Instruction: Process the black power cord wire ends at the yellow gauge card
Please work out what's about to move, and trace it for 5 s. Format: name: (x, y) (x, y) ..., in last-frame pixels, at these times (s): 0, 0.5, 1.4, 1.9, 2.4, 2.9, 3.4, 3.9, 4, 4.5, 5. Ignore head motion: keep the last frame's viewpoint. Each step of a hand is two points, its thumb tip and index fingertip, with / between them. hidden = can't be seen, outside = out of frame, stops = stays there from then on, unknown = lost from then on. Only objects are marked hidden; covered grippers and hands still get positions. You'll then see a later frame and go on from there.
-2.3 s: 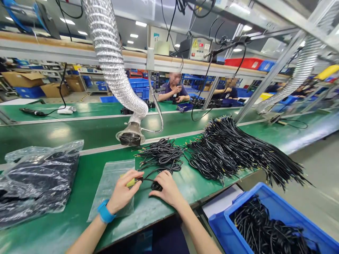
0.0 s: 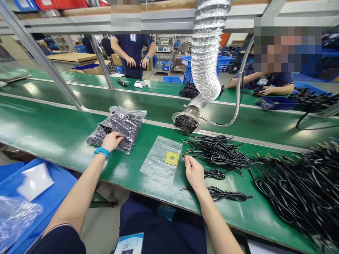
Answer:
black strain relief sleeve: hidden hidden (115, 133) (171, 141) (179, 148) (180, 149) (180, 149) (179, 151) (181, 155) stops
left hand: (122, 137)/(123, 137) (126, 136)/(124, 137) (112, 133)/(114, 132) (174, 143)/(174, 141) (181, 150)/(183, 145) (182, 151)/(184, 146) (181, 150)/(183, 145) (181, 154)/(184, 149) (182, 157)/(185, 153) stops

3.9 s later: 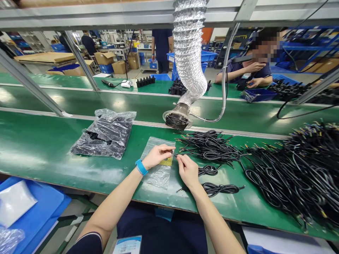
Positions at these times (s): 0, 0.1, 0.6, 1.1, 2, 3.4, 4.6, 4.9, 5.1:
bundled black power cord: (218, 189) (218, 189) (218, 189) (218, 189) (218, 189) (218, 189) outside hidden hidden
bundled black power cord: (207, 170) (207, 171) (208, 171) (207, 172) (207, 172) (209, 181) outside hidden hidden
black strain relief sleeve: (185, 188) (185, 188) (185, 188) (185, 188) (185, 188) (185, 188) outside hidden hidden
black strain relief sleeve: (172, 152) (174, 155) (175, 156) (176, 157) (177, 159) (197, 163) hidden hidden hidden
left hand: (174, 155)/(177, 149) (175, 157)/(178, 153) (174, 157)/(180, 154) (175, 158)/(180, 153) (176, 158)/(179, 145) (177, 157)/(179, 148) (179, 162)/(181, 160) stops
right hand: (178, 157)/(174, 157) (178, 157)/(174, 157) (179, 158)/(176, 160) (180, 157)/(177, 164) (181, 157)/(177, 162) (199, 164)/(194, 165) outside outside (333, 159)/outside

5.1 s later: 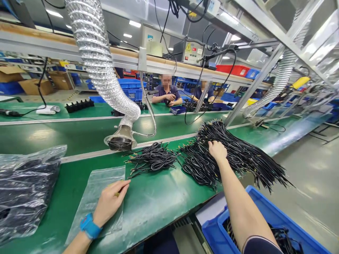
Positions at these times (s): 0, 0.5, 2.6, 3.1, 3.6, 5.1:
bundled black power cord: hidden (141, 171) (157, 184) (156, 182) (161, 181) (156, 183)
black strain relief sleeve: hidden hidden hidden hidden (117, 167) (115, 175)
left hand: (128, 185)/(131, 183) (90, 179)/(95, 177) unknown
right hand: (210, 143)/(214, 145) (141, 172)/(138, 169) (128, 187)/(126, 189) (124, 179)/(123, 177) (132, 173)/(128, 173) (127, 178)/(124, 176)

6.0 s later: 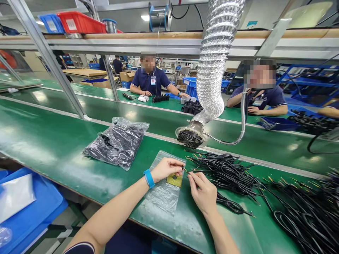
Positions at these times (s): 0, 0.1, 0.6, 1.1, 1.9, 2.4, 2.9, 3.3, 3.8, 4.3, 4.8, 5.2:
bundled black power cord: (229, 205) (228, 203) (228, 202) (224, 200) (222, 197) (224, 200) (225, 224) (241, 229) stops
bundled black power cord: hidden hidden hidden hidden hidden hidden hidden (217, 176) (220, 179) (225, 190) (223, 203) (224, 202)
black strain relief sleeve: (183, 167) (184, 170) (186, 176) (186, 179) (186, 179) (187, 185) (189, 210) (192, 223) stops
black strain relief sleeve: hidden hidden hidden hidden hidden hidden hidden hidden hidden (127, 138) (161, 147) (177, 158)
left hand: (185, 169)/(185, 166) (186, 171)/(186, 168) (188, 178)/(187, 175) (190, 182)/(190, 180) (188, 182)/(188, 180) (190, 190)/(189, 187) (192, 221)/(194, 216) (157, 158)/(156, 162) (120, 145)/(119, 145) (127, 140)/(129, 138) (161, 148)/(164, 146) (178, 158)/(179, 157)
right hand: (190, 175)/(186, 173) (189, 175)/(186, 173) (190, 178)/(187, 183) (188, 179)/(188, 190) (190, 180)/(186, 185) (192, 187)/(188, 195) (205, 191)/(201, 188) (206, 174)/(204, 174) (205, 164)/(201, 164) (197, 168)/(191, 165) (186, 182)/(183, 185) (191, 173)/(186, 173)

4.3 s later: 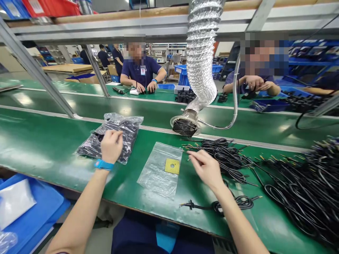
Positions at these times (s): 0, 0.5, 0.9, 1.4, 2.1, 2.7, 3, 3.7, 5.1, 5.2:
bundled black power cord: (234, 205) (234, 205) (234, 205) (234, 205) (234, 205) (234, 205) (234, 205) (234, 205) (221, 210) (224, 209)
bundled black power cord: (220, 171) (219, 184) (219, 183) (219, 183) (219, 182) (219, 182) (218, 181) (218, 182) (231, 200) (237, 203)
black strain relief sleeve: (121, 133) (157, 139) (173, 147) (176, 152) (176, 155) (179, 160) (181, 161) (183, 163) (188, 196) (188, 195)
left hand: (121, 135)/(123, 133) (157, 140)/(160, 137) (173, 147)/(175, 146) (176, 150)/(180, 151) (177, 153)/(179, 153) (181, 161)/(181, 159) (181, 161)/(183, 161) (183, 164)/(187, 152) (188, 198)/(190, 199) (189, 196)/(191, 196)
right hand: (192, 154)/(187, 152) (183, 169)/(181, 172) (188, 160)/(183, 161) (186, 160)/(182, 164) (187, 160)/(182, 160) (186, 162)/(182, 162) (185, 162)/(181, 166) (185, 161)/(185, 173) (202, 216)/(212, 200) (202, 209)/(213, 205)

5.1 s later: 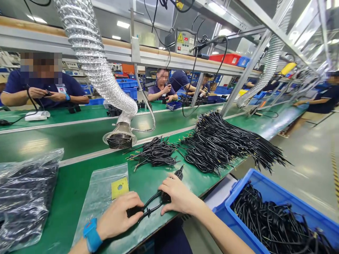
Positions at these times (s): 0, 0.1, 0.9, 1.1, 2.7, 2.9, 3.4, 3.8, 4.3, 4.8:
bundled black power cord: (168, 195) (170, 193) (215, 142) hidden hidden hidden hidden hidden hidden hidden
bundled black power cord: (171, 183) (174, 182) (214, 139) hidden hidden hidden hidden hidden hidden hidden
bundled black power cord: hidden hidden hidden hidden (147, 168) (160, 180) (161, 180) (162, 177) stops
black strain relief sleeve: hidden hidden hidden hidden hidden hidden outside outside (97, 171) (122, 172)
left hand: (141, 209)/(143, 208) (141, 206)/(143, 205) (136, 196)/(138, 198) (136, 195)/(137, 197) (3, 217)/(4, 215) (2, 217)/outside outside outside (99, 171)/(102, 167) (120, 171)/(125, 169)
right hand: (157, 214)/(161, 193) (157, 207)/(163, 196) (209, 132)/(212, 140) (203, 134)/(210, 137) (132, 178)/(133, 174) (128, 179)/(127, 178) (126, 182)/(124, 186) (129, 182)/(126, 187) (130, 173)/(132, 181) (128, 173)/(130, 178)

